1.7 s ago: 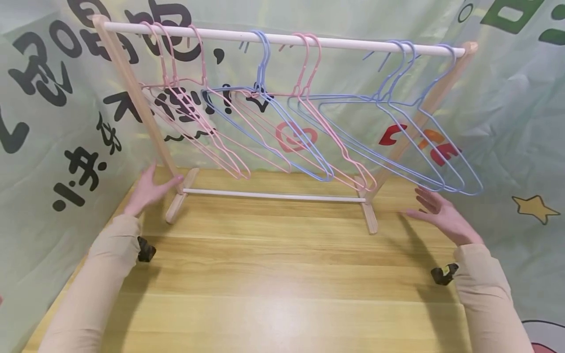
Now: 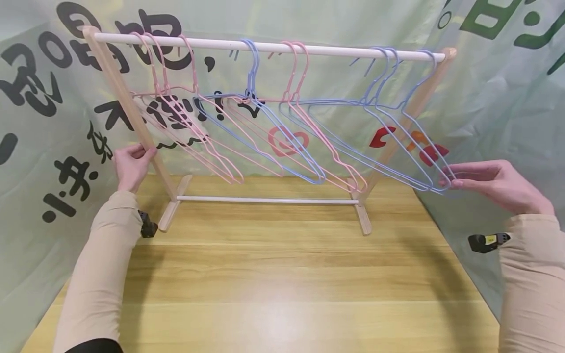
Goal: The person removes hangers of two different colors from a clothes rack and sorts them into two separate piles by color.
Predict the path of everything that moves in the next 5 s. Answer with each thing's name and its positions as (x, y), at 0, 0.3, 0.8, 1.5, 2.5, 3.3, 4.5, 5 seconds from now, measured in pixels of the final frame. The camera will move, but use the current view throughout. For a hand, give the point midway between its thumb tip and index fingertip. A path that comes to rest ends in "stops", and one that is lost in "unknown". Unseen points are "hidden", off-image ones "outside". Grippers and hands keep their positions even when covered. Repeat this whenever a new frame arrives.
blue wire hanger: (395, 137) (394, 137) (399, 135) (401, 124) (424, 154) (454, 166) (411, 202) (406, 213)
right hand: (457, 177) (454, 181) (459, 179) (452, 185) (434, 229) (437, 243) (434, 257) (433, 262)

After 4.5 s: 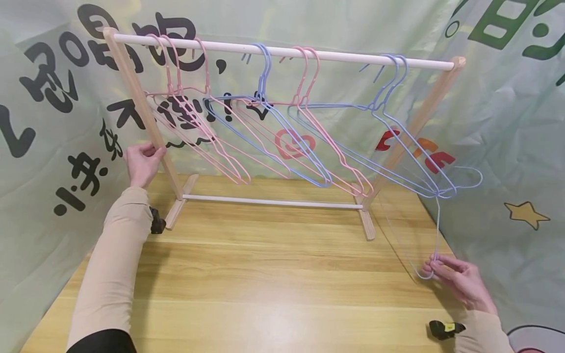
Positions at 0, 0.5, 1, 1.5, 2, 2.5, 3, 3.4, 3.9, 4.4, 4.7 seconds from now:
blue wire hanger: (417, 208) (411, 219) (406, 228) (402, 235) stops
blue wire hanger: (385, 140) (385, 140) (385, 140) (385, 140) (385, 140) (380, 141) (379, 142) (389, 145) (398, 141) (392, 135) (391, 133)
right hand: (439, 264) (438, 268) (430, 274) (427, 277) (448, 207) (445, 181) (440, 186) (448, 190) (454, 194) (441, 191) (439, 189)

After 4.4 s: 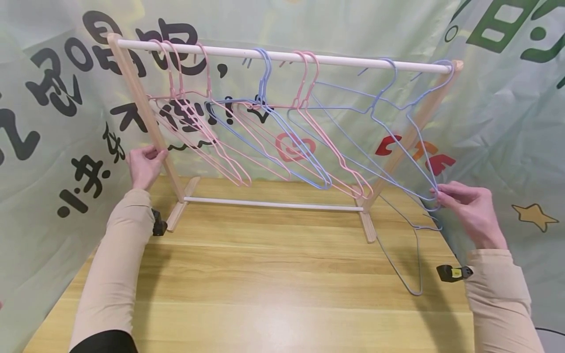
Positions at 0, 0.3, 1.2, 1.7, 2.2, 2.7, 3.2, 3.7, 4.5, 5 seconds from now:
blue wire hanger: (391, 137) (391, 135) (403, 120) (417, 136) (436, 157) (456, 175) (441, 189) (421, 210) (409, 232) (407, 237)
right hand: (441, 193) (439, 191) (441, 189) (446, 211) (443, 235) (447, 252) (446, 254) (444, 268) (436, 279) (438, 261)

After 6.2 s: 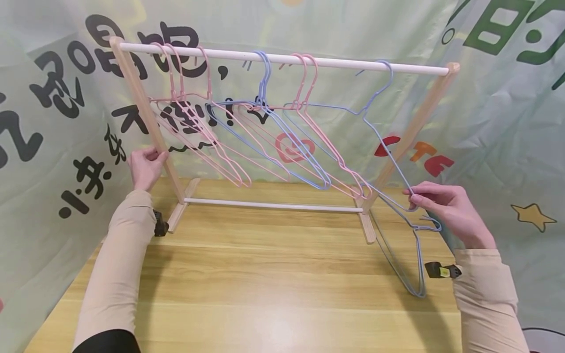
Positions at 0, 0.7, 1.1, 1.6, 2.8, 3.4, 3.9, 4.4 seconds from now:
blue wire hanger: (359, 143) (365, 143) (369, 139) (366, 132) (378, 140) (397, 164) (414, 175) (444, 176)
right hand: (416, 198) (418, 202) (414, 202) (406, 201) (410, 213) (422, 238) (425, 249) (435, 252)

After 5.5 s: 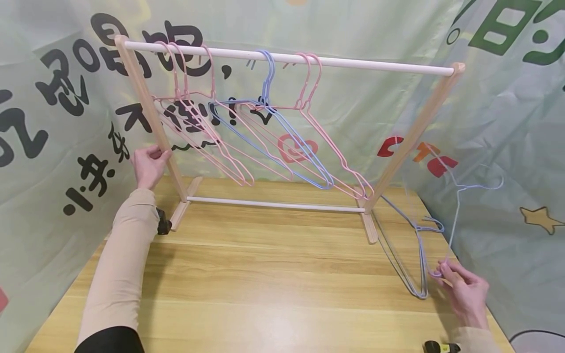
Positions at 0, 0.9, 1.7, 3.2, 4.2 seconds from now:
blue wire hanger: (431, 200) (412, 230) (410, 236) stops
right hand: (448, 263) (439, 281) (436, 270) (351, 174) (353, 176)

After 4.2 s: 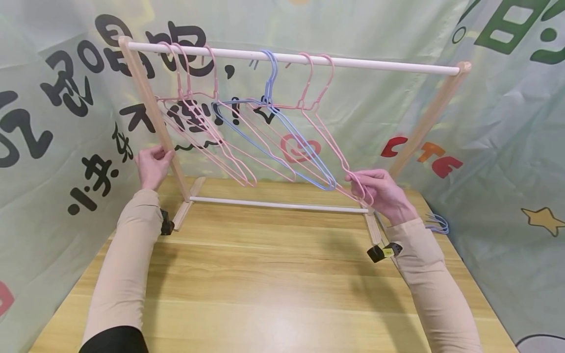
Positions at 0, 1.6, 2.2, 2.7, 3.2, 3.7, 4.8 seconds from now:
pink wire hanger: (318, 145) (326, 149) (315, 186) (298, 229) (270, 249) (256, 262) (253, 258)
right hand: (356, 177) (364, 195) (358, 225) (339, 248) (324, 265) (311, 272) (333, 222)

